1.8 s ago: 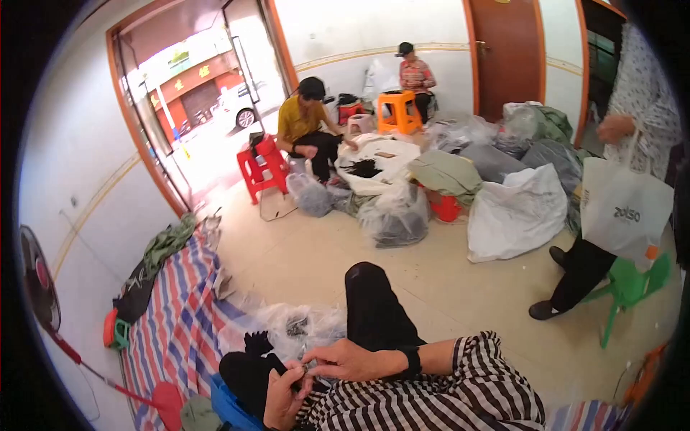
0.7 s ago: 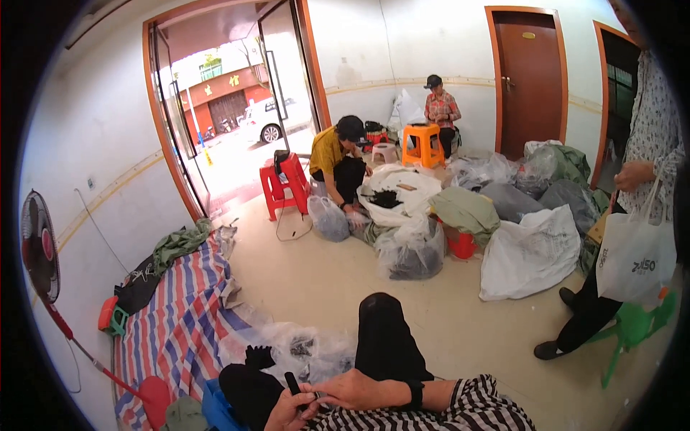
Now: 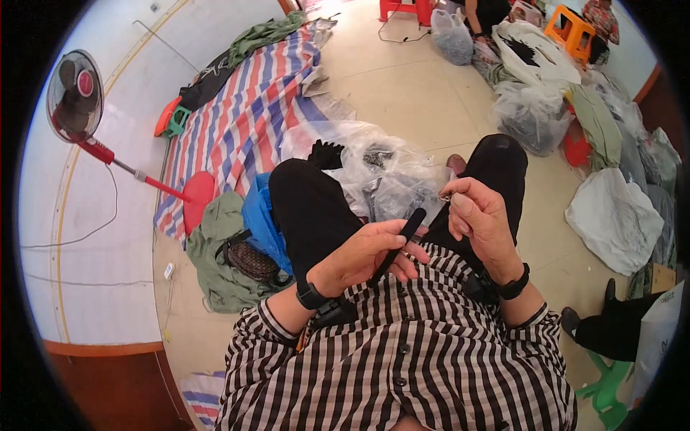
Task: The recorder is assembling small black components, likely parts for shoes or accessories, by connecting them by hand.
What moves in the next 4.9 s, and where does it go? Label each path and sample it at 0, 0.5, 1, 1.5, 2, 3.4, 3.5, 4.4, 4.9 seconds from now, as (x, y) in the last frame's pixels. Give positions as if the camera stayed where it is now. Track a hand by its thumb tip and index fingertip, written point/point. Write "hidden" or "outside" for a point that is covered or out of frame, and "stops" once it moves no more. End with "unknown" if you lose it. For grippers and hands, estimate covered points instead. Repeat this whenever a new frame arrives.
black strap pieces: (401, 239) (398, 221) (409, 227) (414, 224) (423, 222) (401, 220) (400, 224) (362, 227) (341, 243)
small metal buckle: (444, 196) (444, 210) (426, 217) (431, 217) (423, 221) hidden hidden (375, 225) (353, 243)
left hand: (405, 235)/(422, 231) (394, 232)/(393, 221) (395, 230)/(405, 225) (395, 229)/(407, 222) (406, 223)/(415, 217) (391, 234)/(395, 222) (377, 236)/(383, 229) (322, 226)/(347, 236) (301, 246)/(322, 249)
right hand: (457, 194)/(444, 194) (453, 209)/(442, 206) (431, 221)/(426, 215) (437, 221)/(430, 208) (433, 224)/(426, 210) (402, 234)/(405, 215) (399, 235)/(407, 219) (373, 237)/(364, 216) (356, 252)/(348, 233)

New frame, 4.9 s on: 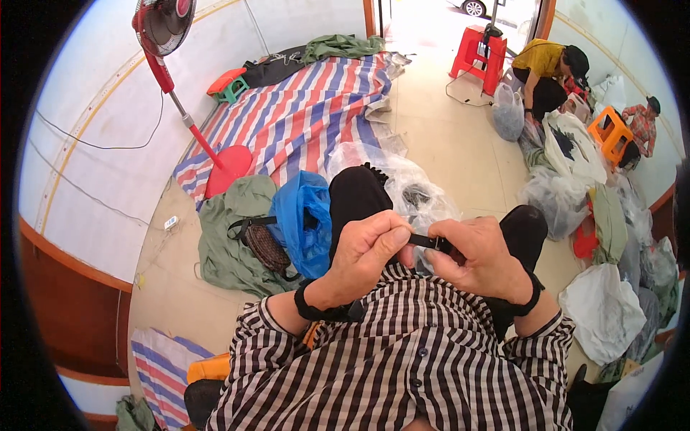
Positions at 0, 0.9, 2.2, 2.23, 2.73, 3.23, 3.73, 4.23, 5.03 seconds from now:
black strap pieces: (428, 241) (434, 257) (470, 245) (471, 245) (459, 257) (451, 269) (443, 273) (439, 281) (439, 275)
small metal buckle: (438, 244) (431, 258) (478, 246) (478, 246) (458, 258) (454, 270) (447, 276) (441, 283) (444, 276)
left hand: (403, 232)/(410, 242) (424, 254)/(412, 266) (459, 241)/(454, 251) (458, 242)/(454, 251) (447, 261)/(445, 259) (437, 275)/(436, 273) (432, 277)/(433, 276) (425, 281)/(425, 276) (428, 279)/(427, 274)
right hand: (432, 253)/(435, 236) (437, 269)/(435, 252) (469, 258)/(473, 232) (468, 258)/(473, 233) (458, 269)/(463, 249) (449, 280)/(454, 262) (445, 288)/(451, 267) (436, 296)/(444, 278) (449, 281)/(448, 274)

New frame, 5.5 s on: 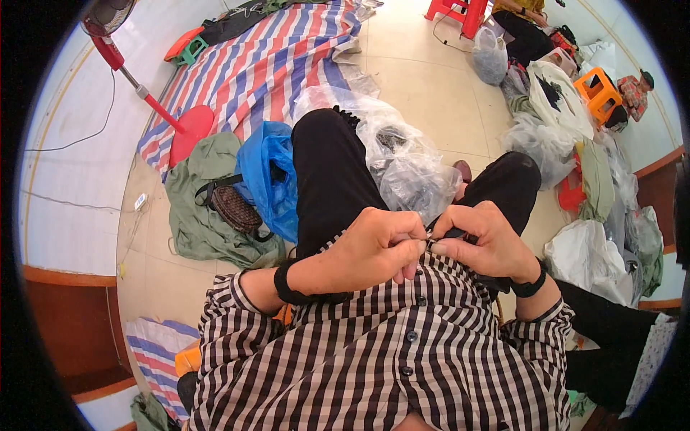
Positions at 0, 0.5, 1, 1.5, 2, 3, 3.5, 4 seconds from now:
black strap pieces: (433, 238) (429, 239) (420, 173) (416, 196) (441, 165) (432, 173) (422, 160) (431, 166)
small metal buckle: (429, 238) (426, 203) (423, 173) (432, 170) (440, 167) (425, 184) (415, 173) (428, 176)
left hand: (419, 243)/(417, 250) (422, 244)/(417, 255) (399, 178)/(399, 187) (410, 187)/(409, 199) (425, 175)/(428, 180) (423, 187)/(427, 192) (415, 178)/(418, 176) (425, 183)/(429, 179)
right hand: (438, 247)/(442, 236) (434, 251)/(435, 240) (430, 209)/(441, 182) (419, 202)/(424, 188) (456, 157)/(441, 162) (447, 154)/(442, 162) (456, 155)/(447, 153) (446, 154)/(439, 155)

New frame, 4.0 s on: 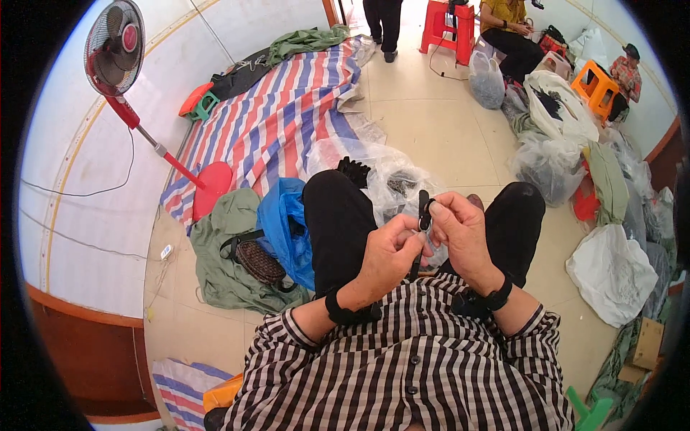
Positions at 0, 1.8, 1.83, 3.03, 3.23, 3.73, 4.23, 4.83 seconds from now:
black strap pieces: (424, 219) (427, 201) (427, 203) (434, 203) (434, 204) (433, 206) (426, 207) (414, 238)
small metal buckle: (422, 228) (424, 210) (425, 210) (431, 211) (431, 212) (430, 214) (425, 216) (415, 237)
left hand: (420, 235)/(424, 230) (421, 219)/(423, 217) (421, 219)/(423, 217) (425, 218)/(426, 219) (426, 220)/(425, 221) (425, 221)/(425, 222) (421, 225)/(423, 223) (413, 244)/(414, 241)
right hand: (435, 206)/(430, 207) (446, 203)/(445, 213) (446, 203)/(445, 214) (443, 211)/(446, 221) (443, 213)/(446, 223) (441, 216)/(442, 226) (437, 212)/(434, 212) (425, 233)/(420, 231)

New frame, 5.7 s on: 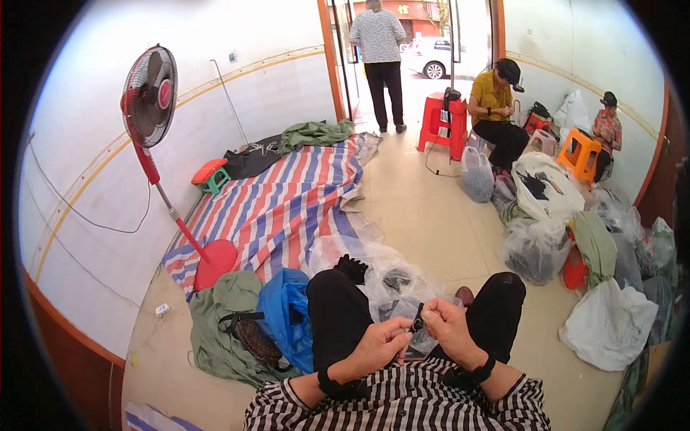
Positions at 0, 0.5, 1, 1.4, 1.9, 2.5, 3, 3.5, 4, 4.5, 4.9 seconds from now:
black strap pieces: (417, 322) (415, 305) (415, 315) (411, 316) (414, 312) (325, 259) (341, 266) hidden hidden hidden hidden
small metal buckle: (417, 324) (415, 307) (415, 320) (411, 320) (409, 318) (326, 255) (343, 264) hidden hidden hidden hidden
left hand: (409, 337)/(416, 330) (406, 315)/(415, 308) (406, 328)/(414, 319) (401, 331)/(408, 321) (399, 333)/(403, 335) (318, 274)/(320, 276) (334, 278)/(334, 276) (331, 303)/(332, 298) (328, 293)/(334, 288) (338, 312)/(342, 309) (345, 304)/(351, 299)
right hand: (424, 314)/(424, 319) (423, 291)/(420, 300) (421, 307)/(425, 310) (420, 303)/(425, 303) (414, 313)/(417, 313) (418, 313)/(413, 316) (428, 338)/(426, 342) (409, 347)/(410, 350) (444, 332)/(445, 334) (422, 341)/(423, 342) (425, 344)/(426, 346)

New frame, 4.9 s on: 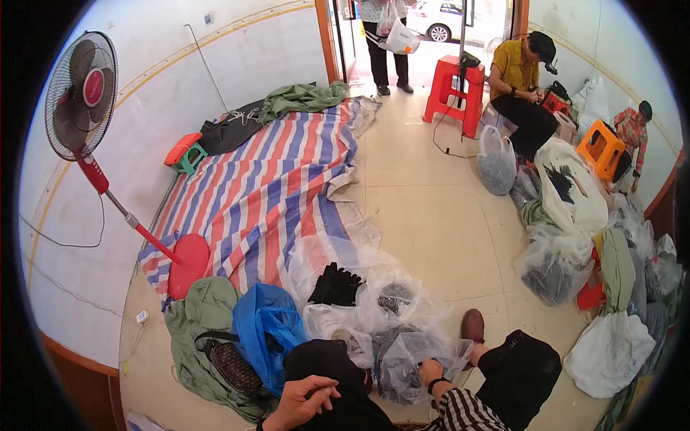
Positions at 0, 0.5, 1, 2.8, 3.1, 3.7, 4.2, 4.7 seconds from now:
pair of black straps: hidden hidden hidden (425, 403) (416, 410) (400, 409) outside outside
left hand: (329, 391)/(337, 383) (333, 389)/(339, 382) (335, 385)/(341, 378) (412, 416)/(416, 414) (401, 421)/outside (388, 422)/(394, 420) outside outside

